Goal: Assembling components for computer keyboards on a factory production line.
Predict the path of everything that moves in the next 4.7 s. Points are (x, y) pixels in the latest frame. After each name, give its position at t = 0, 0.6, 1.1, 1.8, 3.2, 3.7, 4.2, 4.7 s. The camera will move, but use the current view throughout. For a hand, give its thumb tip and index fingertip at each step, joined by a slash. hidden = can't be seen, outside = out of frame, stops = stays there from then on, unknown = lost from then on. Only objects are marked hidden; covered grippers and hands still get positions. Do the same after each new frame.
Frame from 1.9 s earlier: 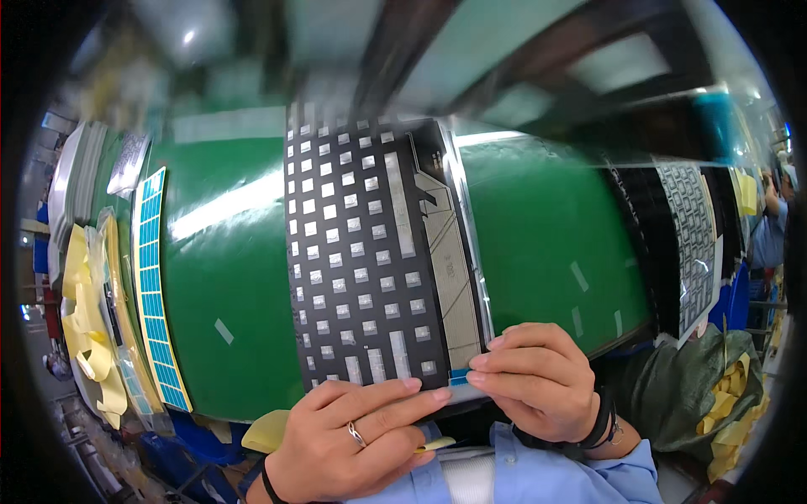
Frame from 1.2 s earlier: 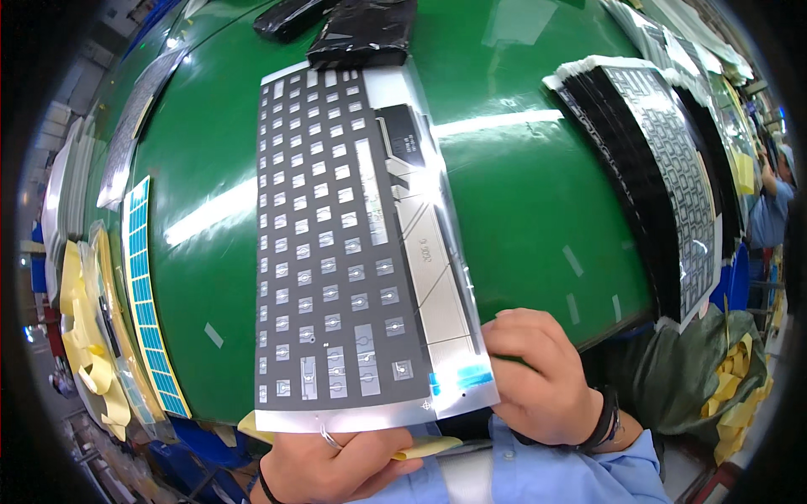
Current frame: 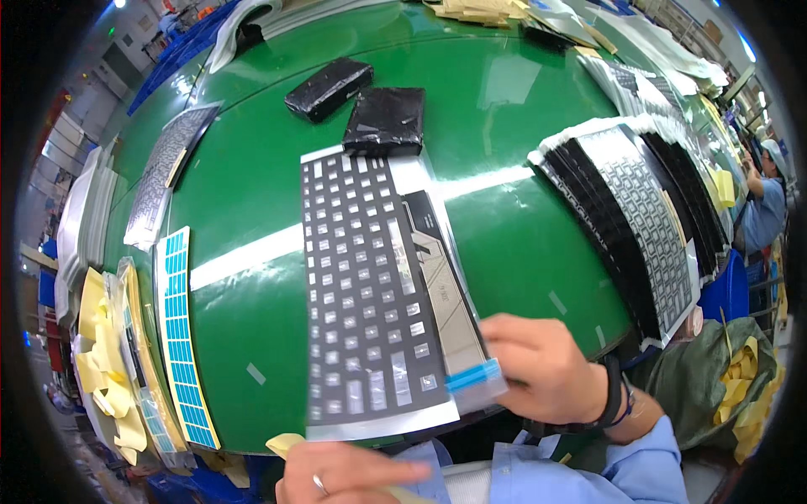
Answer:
yellow backing sheet with blue stickers: (353, 472) (363, 439) (398, 463) (414, 478) (370, 454) (355, 456) (315, 462) (378, 454)
left hand: outside/(394, 496) (363, 416)/(361, 417) (412, 441)/(401, 441) (452, 498)/(434, 465) (437, 454)/(422, 443) (429, 457)/(414, 449) (426, 455)/(417, 451) (431, 457)/(411, 447)
right hand: (472, 381)/(471, 358) (417, 355)/(387, 312) (470, 468)/(443, 459) (484, 403)/(472, 387) (490, 407)/(477, 357) (484, 399)/(488, 378) (480, 397)/(487, 381) (483, 394)/(477, 363)

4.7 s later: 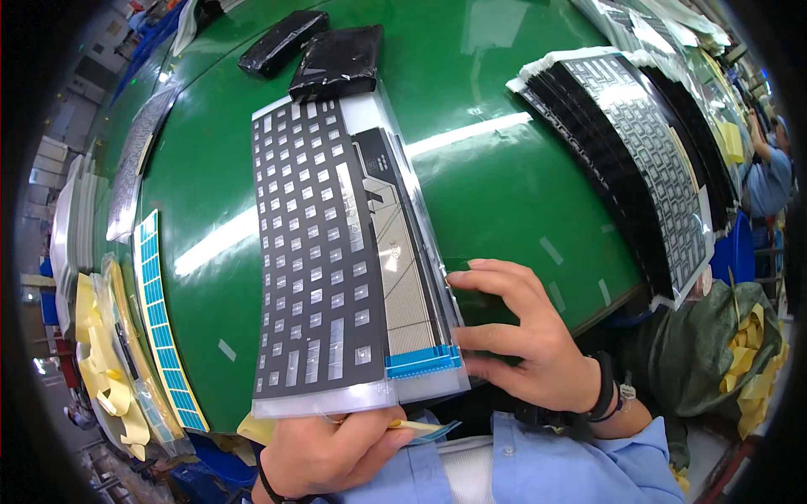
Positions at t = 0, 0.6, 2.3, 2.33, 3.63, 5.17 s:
yellow backing sheet with blue stickers: (353, 431) (275, 425) (330, 394) (330, 387) (206, 305) (329, 442)
black keyboard membrane sheet: (338, 246) outside hidden hidden (334, 248) hidden
black keyboard membrane sheet: hidden outside (360, 28) stops
black wrapped weight block: (338, 62) hidden hidden hidden (356, 38) hidden
left hand: (406, 437)/(386, 424) (239, 417)/(253, 412) (324, 357)/(318, 352) (322, 357)/(317, 352) (380, 86)/(353, 40) (322, 437)/(320, 431)
right hand: (466, 364)/(454, 328) outside (418, 385)/(387, 342) (422, 368)/(395, 318) (398, 190)/(346, 190) (416, 484)/(394, 483)

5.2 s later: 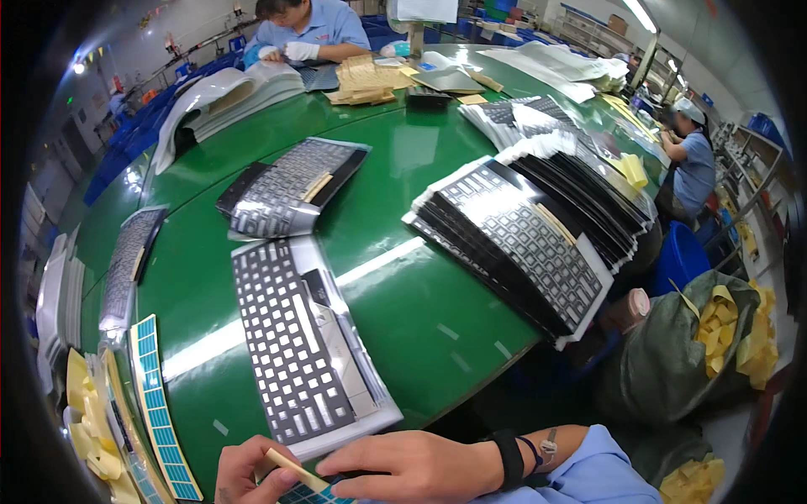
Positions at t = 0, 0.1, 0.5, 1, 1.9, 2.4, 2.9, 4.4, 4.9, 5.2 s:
yellow backing sheet with blue stickers: (303, 484) (298, 480) (322, 473) (319, 484) (324, 486) (320, 483) (327, 496) (318, 487) stops
black keyboard membrane sheet: (303, 340) (303, 340) (303, 340) (303, 340) (303, 340) (303, 342) (338, 161) (278, 222) stops
blue sticker strip: hidden hidden (365, 482) (373, 426) (374, 424) (378, 421) hidden hidden hidden hidden
left hand: (296, 471)/(294, 469) (296, 472)/(296, 467) (333, 464)/(322, 461) (377, 477)/(349, 476) (381, 480)/(354, 480) (378, 470)/(351, 470) (335, 501)/(318, 491) (373, 478)/(346, 481) (375, 480)/(347, 481) (376, 478)/(350, 475)
right hand: (366, 497)/(347, 493) (364, 499)/(341, 495) (397, 502)/(376, 497) (396, 431)/(380, 420) (402, 427)/(375, 408) (403, 427)/(373, 407) (416, 115)/(419, 108) (398, 430)/(378, 420) (399, 432)/(378, 421) (402, 425)/(372, 387)

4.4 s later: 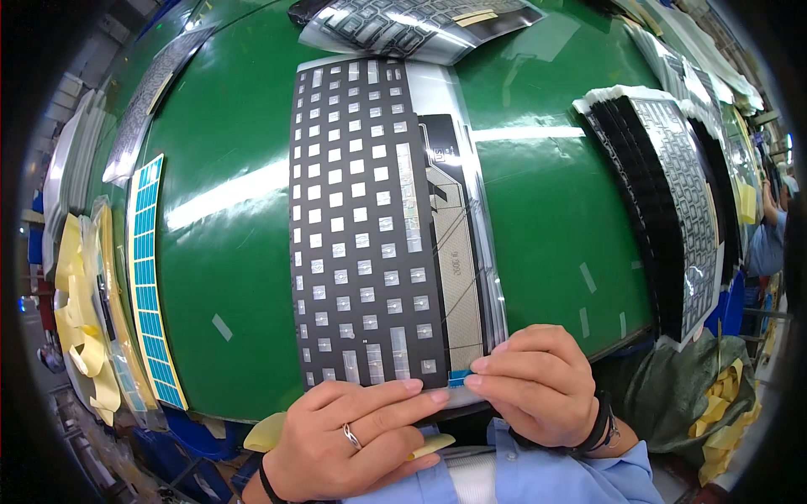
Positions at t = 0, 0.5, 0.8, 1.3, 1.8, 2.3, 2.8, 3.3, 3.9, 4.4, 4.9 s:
yellow backing sheet with blue stickers: (351, 441) (351, 442) (345, 440) (374, 486) (292, 432) (309, 437) (363, 497) (348, 457) (331, 482) (328, 465) (359, 444)
black keyboard membrane sheet: (385, 220) (385, 220) (385, 220) (378, 228) outside stops
blue sticker strip: hidden hidden hidden hidden hidden hidden hidden hidden hidden (423, 464) (463, 373)
left hand: (435, 451)/(398, 450) (435, 452)/(400, 450) (432, 444)/(409, 446) outside/(384, 501) (271, 397)/(265, 385) (299, 401)/(298, 373) (353, 460)/(319, 420) (319, 437)/(312, 419) (373, 476)/(336, 457) (430, 489)/(406, 458) (443, 455)/(415, 436)
right hand: (487, 390)/(475, 378) (487, 392)/(473, 378) (494, 385)/(495, 335) (481, 382)/(473, 358) (483, 259)/(465, 140) outside/(371, 491) (417, 500)/outside (375, 424)/(357, 424) (417, 491)/(407, 472) (454, 469)/(434, 476) (487, 379)/(477, 370)

